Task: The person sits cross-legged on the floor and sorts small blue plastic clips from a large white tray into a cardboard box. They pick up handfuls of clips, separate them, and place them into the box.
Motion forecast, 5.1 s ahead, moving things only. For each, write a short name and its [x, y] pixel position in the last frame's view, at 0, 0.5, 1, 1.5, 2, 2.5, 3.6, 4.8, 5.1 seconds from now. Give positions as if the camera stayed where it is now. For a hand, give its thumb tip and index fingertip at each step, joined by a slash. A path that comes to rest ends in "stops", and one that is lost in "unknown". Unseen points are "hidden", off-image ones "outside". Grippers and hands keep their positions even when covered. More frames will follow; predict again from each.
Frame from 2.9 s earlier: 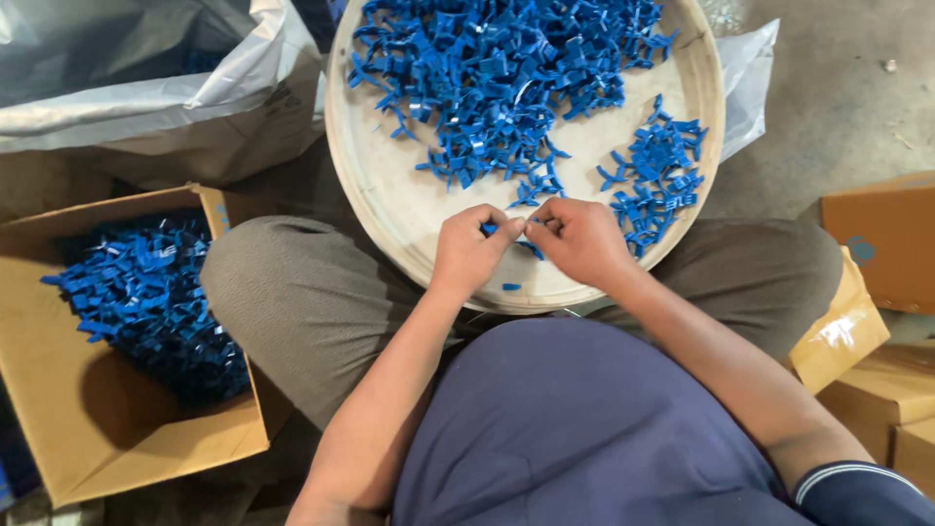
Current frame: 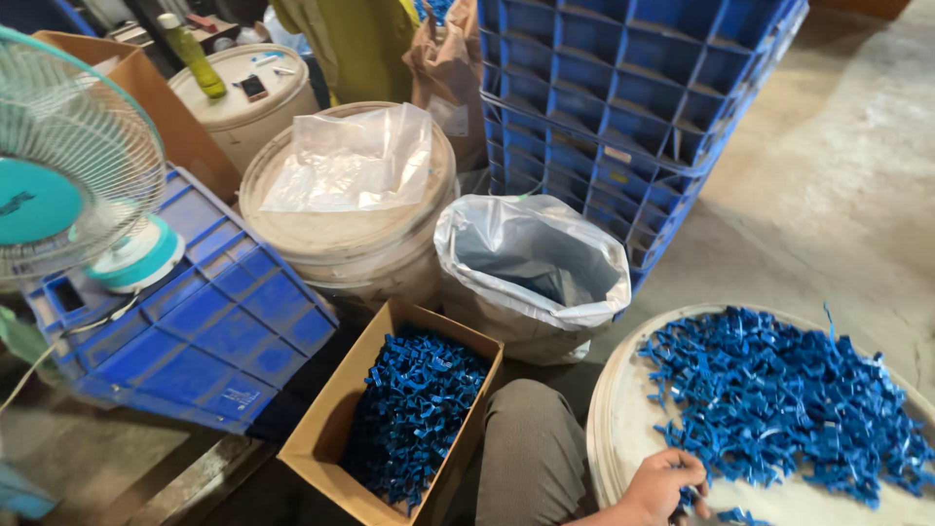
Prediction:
small bunch of blue clips: [685, 497] [656, 482] [655, 487] [661, 495] [663, 495] [660, 492] [632, 453] [644, 468] [649, 476]
left hand: [701, 478]/[698, 477] [676, 465]/[668, 464] [677, 464]/[671, 465] [684, 469]/[678, 467] [687, 472]/[683, 471] [686, 470]/[682, 469] [625, 412]/[637, 426] [653, 433]/[651, 438] [663, 438]/[666, 447]
right hand: [720, 507]/[729, 517] outside [733, 509]/[750, 508] [730, 514]/[740, 505] [730, 521]/[737, 509] [733, 515]/[746, 512] outside [734, 487]/[745, 477] [724, 479]/[741, 484]

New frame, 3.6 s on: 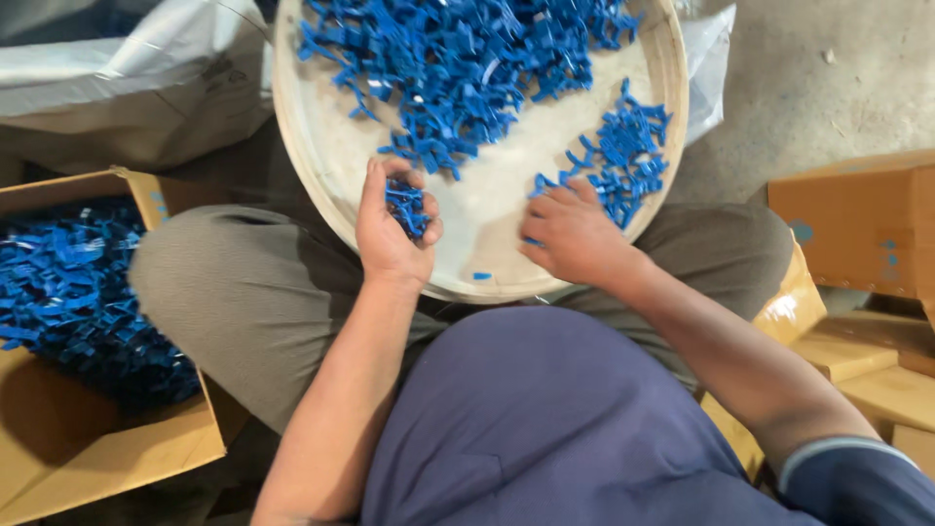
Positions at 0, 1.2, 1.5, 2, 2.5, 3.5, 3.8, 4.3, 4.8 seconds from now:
small bunch of blue clips: [408, 207] [427, 215] [435, 221] [438, 220] [429, 205] [441, 231] [423, 223] [419, 221] [412, 214]
left hand: [374, 166]/[398, 171] [417, 170]/[420, 174] [429, 170]/[438, 176] [435, 174]/[439, 174] [402, 160]/[431, 159] [445, 184]/[445, 193] [421, 181]/[418, 176] [427, 181]/[422, 176] [403, 170]/[399, 172]
right hand: [528, 252]/[533, 243] [519, 161]/[526, 143] [507, 166]/[523, 159] [482, 211]/[493, 198] [496, 218]/[502, 202] [517, 241]/[542, 225] [472, 225]/[456, 179] [556, 221]/[550, 207] [453, 199]/[429, 158]

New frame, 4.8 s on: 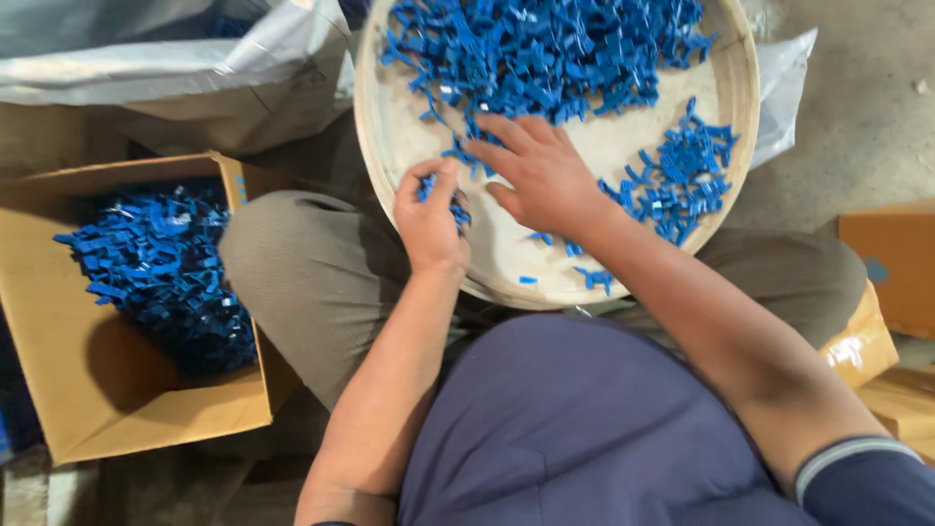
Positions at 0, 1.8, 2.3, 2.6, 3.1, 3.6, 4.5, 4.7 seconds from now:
small bunch of blue clips: [451, 205] [461, 173] [447, 162] [438, 154] [421, 140] hidden hidden hidden
right hand: [493, 192]/[473, 150] [577, 181]/[593, 171] [548, 193]/[539, 176] [533, 215]/[528, 199] [637, 187]/[625, 192] [601, 229]/[610, 224] [569, 240]/[570, 223] [622, 191]/[620, 173]

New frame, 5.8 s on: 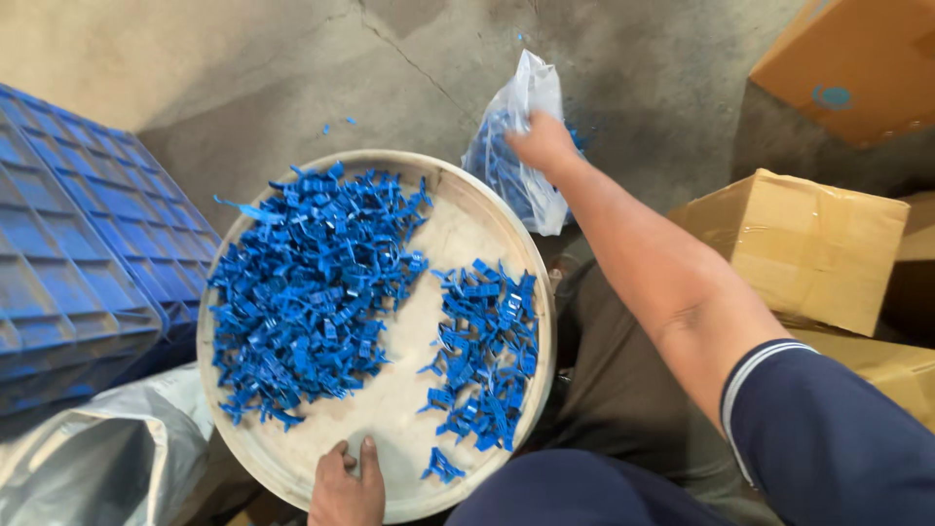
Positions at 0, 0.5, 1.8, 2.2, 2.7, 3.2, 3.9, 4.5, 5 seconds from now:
clear plastic bag of blue clips: [520, 149] [532, 143] [542, 155] stops
handful of blue clips: hidden hidden [481, 269] [481, 269] [465, 297] [463, 298] [446, 219] hidden hidden
left hand: [370, 439]/[345, 441] [349, 439]/[323, 446] [370, 419]/[349, 427] [370, 423]/[350, 433] [369, 422]/[350, 430] [364, 421]/[343, 429] [359, 424]/[335, 432] [369, 416]/[344, 425] [362, 424]/[344, 434]
right hand: [501, 136]/[524, 121] [470, 191]/[465, 163] unknown

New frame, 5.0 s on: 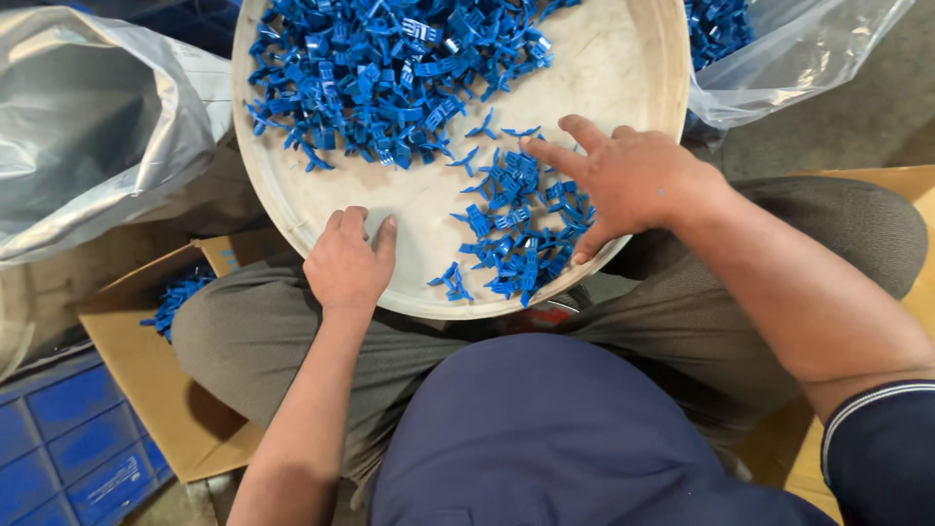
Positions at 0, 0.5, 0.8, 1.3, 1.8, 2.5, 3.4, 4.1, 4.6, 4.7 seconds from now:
handful of blue clips: [514, 193] [502, 196] [511, 205] [556, 195] [552, 152] [546, 155] hidden hidden hidden hidden
left hand: [390, 221]/[366, 219] [387, 215]/[361, 213] [388, 218]/[363, 216] [398, 217]/[371, 215] [395, 211]/[369, 209] [394, 212]/[367, 210] [393, 208]/[365, 202] [413, 201]/[388, 204] [433, 204]/[415, 182] [449, 204]/[436, 170]
right hand: [589, 262]/[526, 140] [458, 221]/[454, 156] [496, 221]/[488, 189] [559, 249]/[525, 179] [555, 189]/[537, 143] [554, 193]/[517, 150] outside [459, 147]/[460, 122] [521, 173]/[514, 159] [506, 182]/[497, 161]

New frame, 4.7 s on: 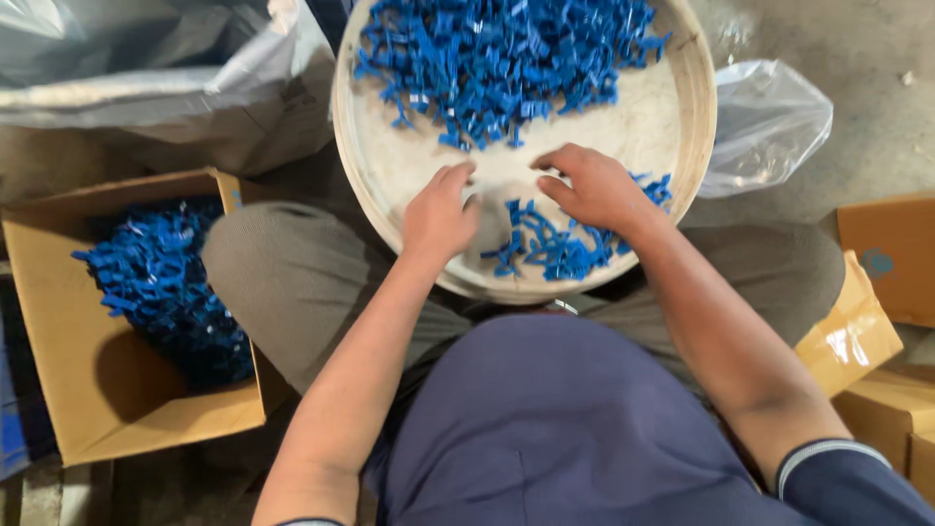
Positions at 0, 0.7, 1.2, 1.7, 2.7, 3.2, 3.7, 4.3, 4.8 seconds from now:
large handful of blue clips: [570, 244] [575, 231] [559, 235] [575, 207] [552, 196] [654, 167] [648, 153] [820, 125] [739, 102]
left hand: [477, 196]/[471, 163] [501, 285]/[495, 200] [547, 294]/[530, 199] [510, 273]/[500, 168] [535, 197]/[536, 157] [723, 141]/[681, 96] [520, 187]/[500, 142] [488, 218]/[468, 174] [489, 218]/[467, 171]
right hand: [541, 187]/[533, 168] [624, 257]/[620, 166] [560, 282]/[554, 193] [627, 258]/[634, 150] [561, 223]/[561, 152] [667, 124]/[619, 128] [702, 116]/[666, 111] [894, 118]/[867, 88] [817, 96]/[786, 90]

